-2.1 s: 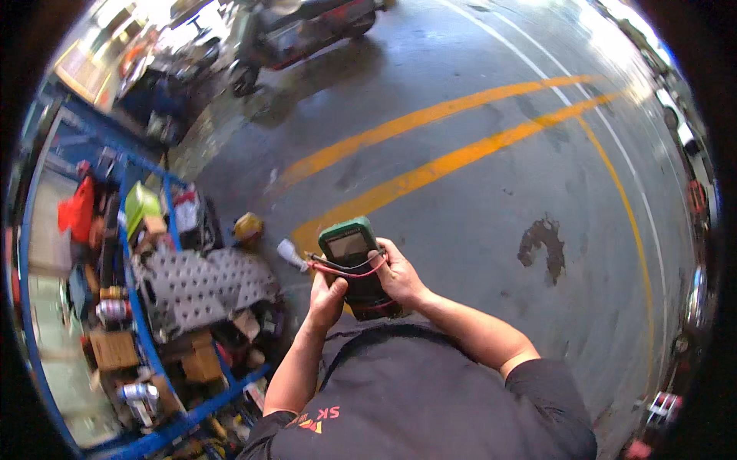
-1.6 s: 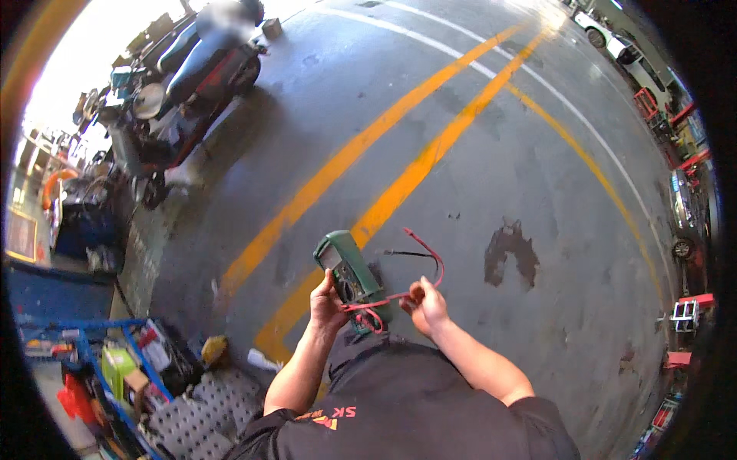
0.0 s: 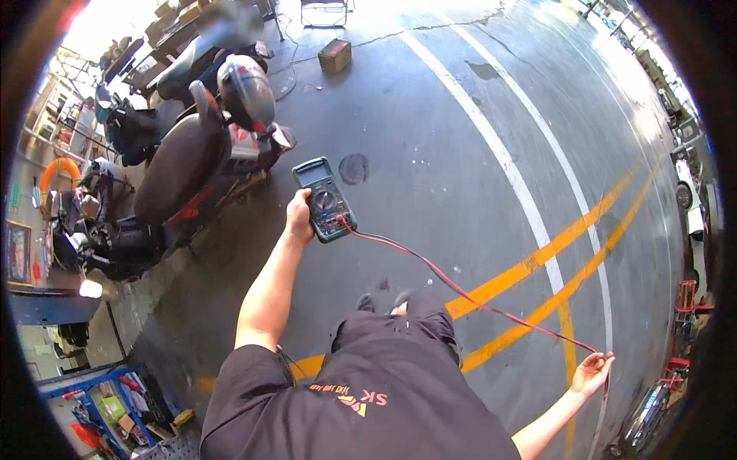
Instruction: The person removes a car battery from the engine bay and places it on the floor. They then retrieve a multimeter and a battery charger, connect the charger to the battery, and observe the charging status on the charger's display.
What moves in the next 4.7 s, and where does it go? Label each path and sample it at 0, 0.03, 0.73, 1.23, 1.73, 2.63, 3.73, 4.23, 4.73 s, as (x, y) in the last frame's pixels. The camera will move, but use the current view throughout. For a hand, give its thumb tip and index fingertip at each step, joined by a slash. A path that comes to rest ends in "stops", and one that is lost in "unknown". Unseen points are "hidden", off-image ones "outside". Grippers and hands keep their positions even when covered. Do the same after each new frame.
green digital multimeter: (325, 200) (329, 187) (376, 63) (366, 37) (345, 44) (338, 57) (332, 44) stops
left hand: (307, 190)/(319, 191) (311, 178)/(323, 180) (363, 54)/(372, 54) (359, 27)/(364, 31) (341, 37)/(340, 43) (336, 53)/(332, 59) (340, 36)/(337, 34) (320, 53)/(319, 55) (320, 55)/(319, 57)
right hand: (611, 358)/(608, 351) (614, 344)/(611, 335) (485, 36)/(477, 34) outside outside (350, 19)/(349, 22) (340, 32)/(337, 29) (346, 23)/(345, 29) (343, 33)/(343, 36)

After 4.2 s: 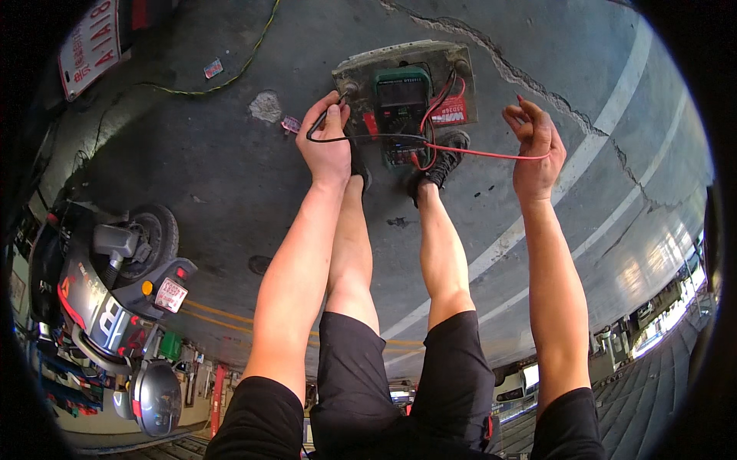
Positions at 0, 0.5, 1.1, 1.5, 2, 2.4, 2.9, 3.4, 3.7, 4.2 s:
green digital multimeter: (404, 115) (404, 115) (404, 115) (404, 115) (404, 115) (404, 115) (408, 134) (282, 408) (261, 421) (242, 412)
left hand: (333, 106)/(334, 95) (331, 105)/(333, 95) (331, 103)/(333, 94) (336, 100)/(337, 92) (336, 99)/(338, 91) (359, 131)/(362, 124) (412, 177)/(409, 169) (302, 417)/(298, 399) (274, 431)/(265, 417) (251, 413)/(243, 405)
right hand: (546, 115)/(521, 101) (503, 88)/(492, 81) (482, 78)/(481, 75) (480, 79)/(480, 74) (478, 77)/(477, 72) (482, 102)/(481, 95) (433, 170)/(438, 156) (358, 364)/(364, 352) (312, 395)/(305, 393) (257, 406)/(253, 395)

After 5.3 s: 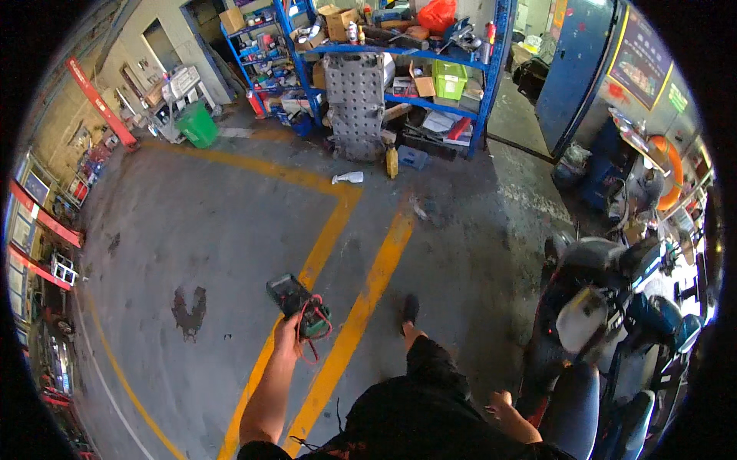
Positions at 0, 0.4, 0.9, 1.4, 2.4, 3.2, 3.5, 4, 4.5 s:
green digital multimeter: (298, 305) (334, 183) (360, 75) (375, 32) (366, 16) (328, 35) (338, 32) (335, 43) (329, 39)
left hand: (299, 312)/(305, 309) (325, 187)/(334, 187) (355, 72)/(362, 74) (378, 30)/(382, 31) (363, 12)/(367, 14) (321, 30)/(325, 22) (332, 27)/(341, 17) (324, 43)/(332, 35) (316, 39)/(327, 30)
right hand: (490, 393)/(486, 397) (470, 263)/(469, 265) (473, 231)/(475, 236) (454, 201)/(456, 207) (459, 151)/(460, 154) (423, 147)/(426, 151) (390, 83)/(396, 83) (332, 23)/(336, 22) (347, 31)/(348, 33)

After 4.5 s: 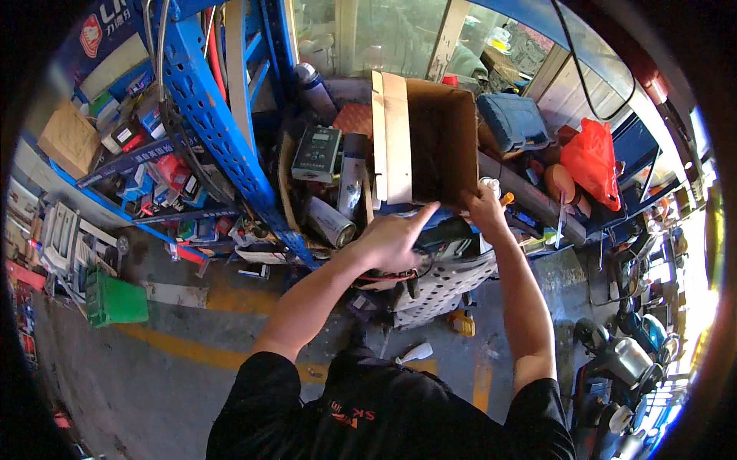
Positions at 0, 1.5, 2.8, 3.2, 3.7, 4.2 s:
black and white battery charger: (317, 154) (311, 129) outside outside outside outside
left hand: (414, 256)/(431, 205) (325, 142)/(294, 122) outside outside outside outside
right hand: (465, 191)/(460, 188) (464, 263)/(471, 252) outside outside outside outside

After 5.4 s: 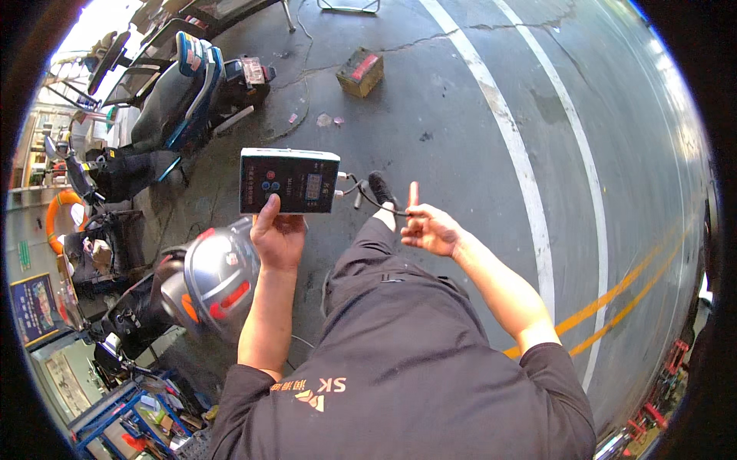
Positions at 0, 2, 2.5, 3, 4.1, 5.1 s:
black and white battery charger: (289, 181) (337, 42) (354, 57) (352, 60) (372, 34) (371, 38)
left hand: (273, 199)/(269, 179) (334, 40)/(330, 44) (353, 55)/(346, 60) (351, 58)/(345, 62) (374, 63)/(386, 65) (354, 67)/(361, 65)
right hand: (411, 210)/(409, 217) (370, 47)/(376, 51) (376, 57)/(382, 57) (375, 54)/(379, 54) (367, 27)/(377, 42) (364, 32)/(378, 44)

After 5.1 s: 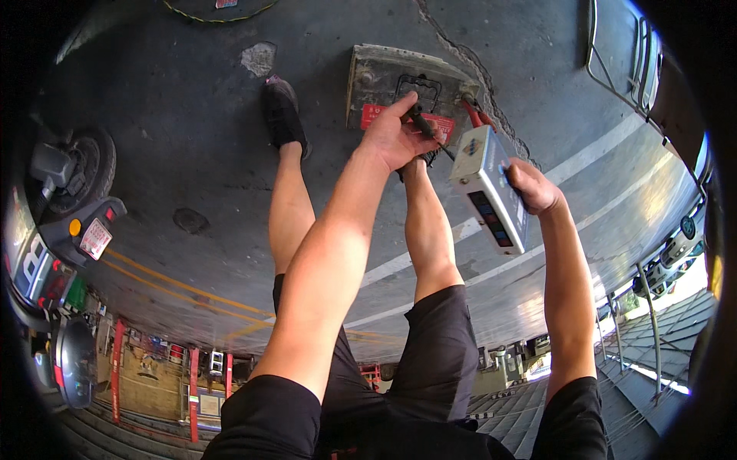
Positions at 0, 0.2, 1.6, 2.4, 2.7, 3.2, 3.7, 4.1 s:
black and white battery charger: (491, 189) (472, 164) (424, 92) stops
left hand: (413, 96)/(427, 110) (390, 90)/(408, 92) (354, 79)/(376, 83) (301, 202)/(295, 201) (286, 245)/(279, 240) (295, 220)/(287, 208) (299, 218)/(288, 194) (298, 219)/(287, 193)
right hand: (516, 167)/(482, 175) (497, 137)/(468, 148) (453, 79)/(427, 90) (440, 91)/(437, 95) (437, 81)/(442, 83) (441, 84)/(451, 79) (470, 77)/(463, 46) (447, 91)/(463, 70)

